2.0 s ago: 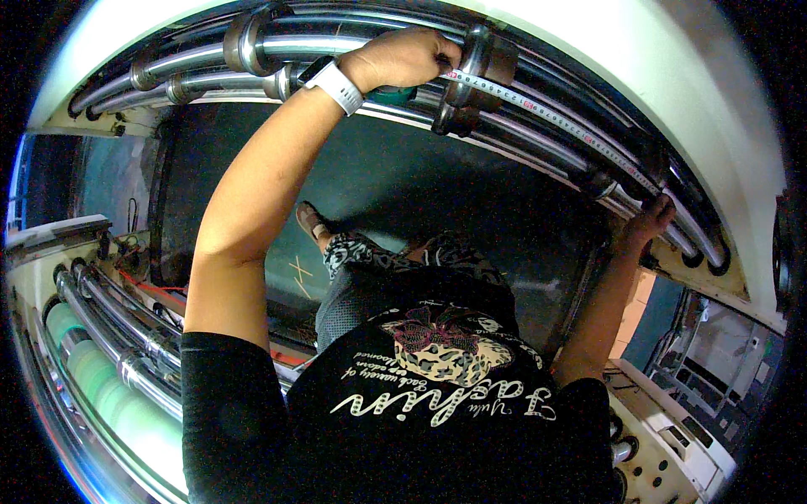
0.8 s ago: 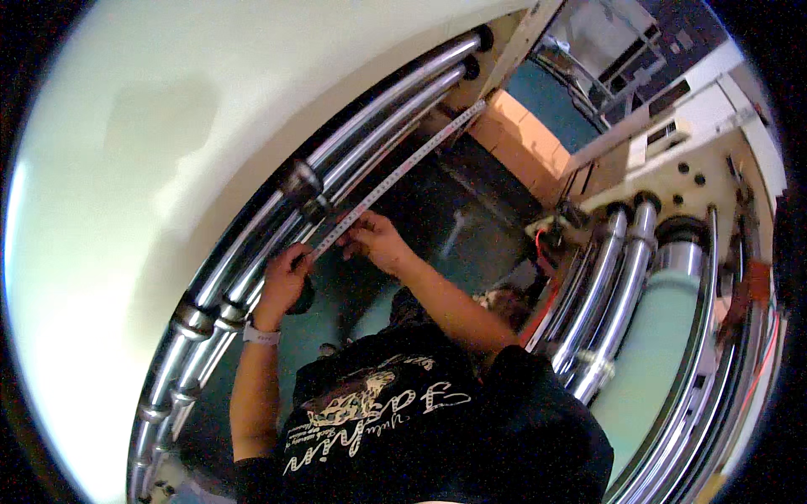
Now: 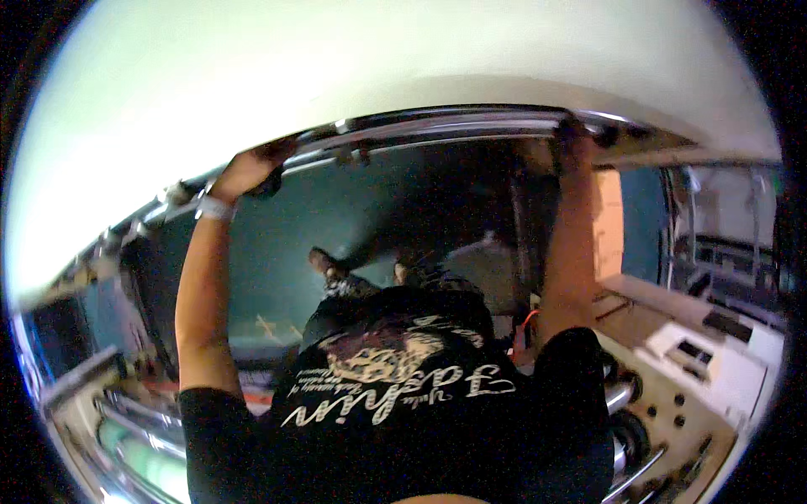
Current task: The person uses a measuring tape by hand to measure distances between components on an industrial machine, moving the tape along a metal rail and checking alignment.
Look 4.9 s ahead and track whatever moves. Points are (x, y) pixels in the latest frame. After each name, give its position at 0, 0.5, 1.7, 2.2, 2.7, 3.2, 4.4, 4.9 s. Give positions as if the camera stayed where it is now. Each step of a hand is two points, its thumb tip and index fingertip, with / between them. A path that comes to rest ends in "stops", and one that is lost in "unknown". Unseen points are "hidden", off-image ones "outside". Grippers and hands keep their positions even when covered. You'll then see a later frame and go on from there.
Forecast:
green tape measure: (264, 184) (274, 174) (272, 168) (271, 171) (420, 267) (456, 372) (382, 441) (384, 436)
left hand: (290, 152)/(293, 139) (293, 140)/(296, 130) (296, 140)/(296, 134) (295, 139)/(297, 128) (442, 269)/(438, 269) (473, 384)/(470, 383) (562, 379)/(559, 380) (558, 386)/(555, 386)
right hand: (570, 119)/(567, 115) (583, 114)/(573, 104) (583, 124)/(561, 121) (570, 131)/(551, 122) (475, 278)/(453, 264) (446, 373)/(455, 363) (386, 433)/(383, 434) (392, 435)/(387, 432)

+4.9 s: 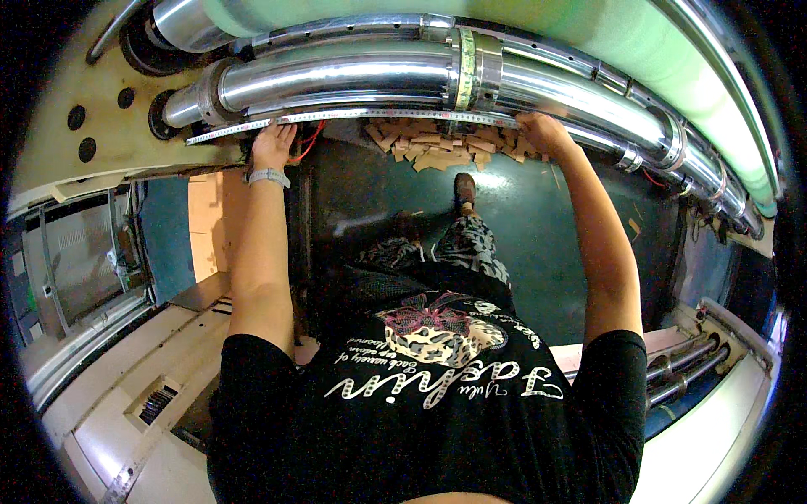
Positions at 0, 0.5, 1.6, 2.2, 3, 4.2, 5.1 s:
green tape measure: (535, 139) (526, 133) (202, 273) (145, 252) (103, 291) (164, 373) (295, 478)
left hand: (274, 121)/(277, 117) (276, 124)/(278, 117) (187, 272)/(192, 260) (133, 253)/(136, 250) (102, 296)/(102, 294) (172, 381)/(171, 380) (307, 485)/(306, 484)
right hand: (523, 126)/(526, 129) (517, 138)/(523, 133) (189, 264)/(190, 259) (135, 238)/(139, 237) (106, 195)/(109, 192) (156, 373)/(158, 370) (255, 472)/(257, 468)

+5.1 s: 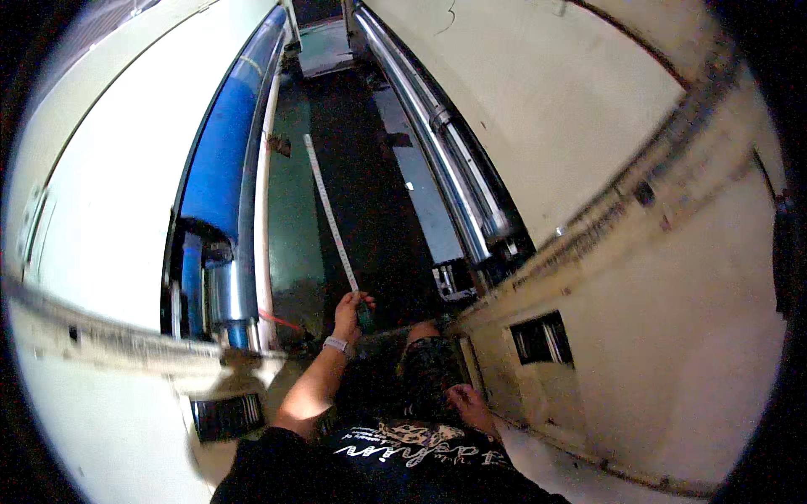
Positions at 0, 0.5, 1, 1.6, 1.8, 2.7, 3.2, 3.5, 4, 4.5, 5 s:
green tape measure: (363, 315) (338, 160) (377, 130) (422, 126) (427, 128) (425, 136) (424, 137) (425, 139) stops
dark metal shaft collar: (440, 118) (440, 118) (440, 118) (440, 118) (440, 118) (463, 170) (462, 173) (447, 150) (441, 141) stops
left hand: (359, 291)/(364, 294) (341, 153)/(344, 157) (387, 147)/(384, 149) (436, 141)/(437, 143) (444, 140)/(449, 140) (445, 144)/(453, 142) stops
right hand: (449, 393)/(449, 391) (404, 261)/(406, 263) (390, 189)/(390, 192) (518, 298)/(512, 299) (521, 311)/(517, 310) (476, 237)/(490, 236) (473, 237)/(482, 237) (457, 200)/(464, 206) (463, 202)/(466, 199) (463, 199)/(467, 199) (459, 196)/(464, 198)

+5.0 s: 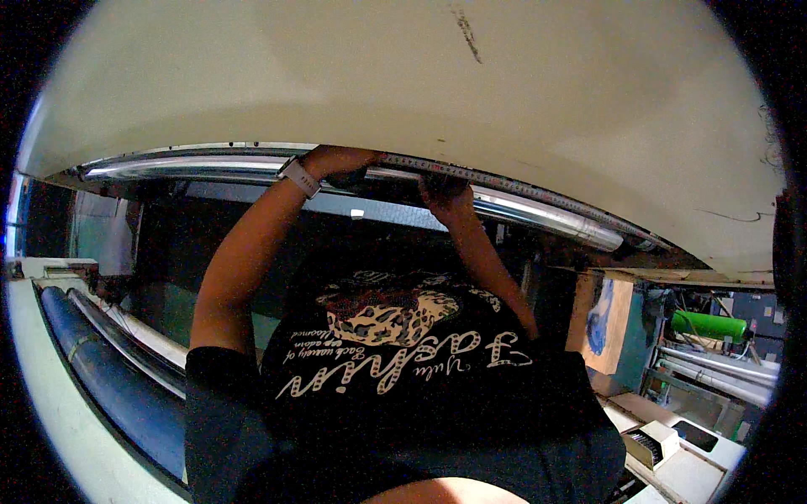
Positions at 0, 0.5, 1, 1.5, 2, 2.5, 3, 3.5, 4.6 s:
left hand: (382, 155)/(381, 144) (387, 154)/(385, 143) (385, 153)/(385, 138) (383, 153)/(384, 136) (387, 158)/(382, 149) (384, 153)/(385, 134) (382, 156)/(384, 135) (382, 150)/(384, 133) (387, 151)/(391, 125)
right hand: (426, 180)/(426, 173) (433, 175)/(430, 165) (430, 175)/(427, 168) (430, 177)/(426, 169) (451, 168)/(436, 162) (425, 177)/(425, 166) stops

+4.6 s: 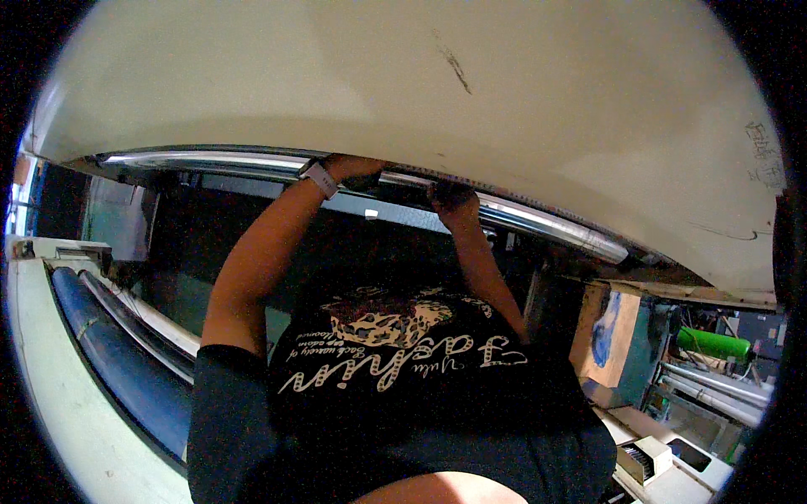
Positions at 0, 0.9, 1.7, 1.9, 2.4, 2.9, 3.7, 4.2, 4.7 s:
green tape measure: (361, 181) (362, 182) (357, 181) (385, 189) (233, 274) (183, 234) (129, 181) (120, 205) (118, 195)
dark metal shaft collar: (453, 193) (450, 193) (449, 192) (443, 195) (488, 209) hidden hidden hidden hidden
dark metal shaft collar: hidden hidden hidden hidden (98, 160) (98, 160) (98, 160) (105, 157) (122, 159)
left hand: (399, 158)/(404, 133) (401, 159)/(403, 132) (395, 161)/(394, 140) (399, 194)/(400, 176) (229, 269)/(225, 269) (166, 224)/(170, 223) (112, 165)/(117, 165) (118, 147)/(117, 146) (133, 149)/(136, 150)
right hand: (437, 185)/(437, 175) (452, 181)/(443, 174) (430, 188)/(434, 184) (425, 210)/(425, 206) (294, 281)/(298, 283) (179, 219)/(190, 225) (129, 180)/(130, 180) (119, 203)/(122, 202) (117, 194)/(120, 193)

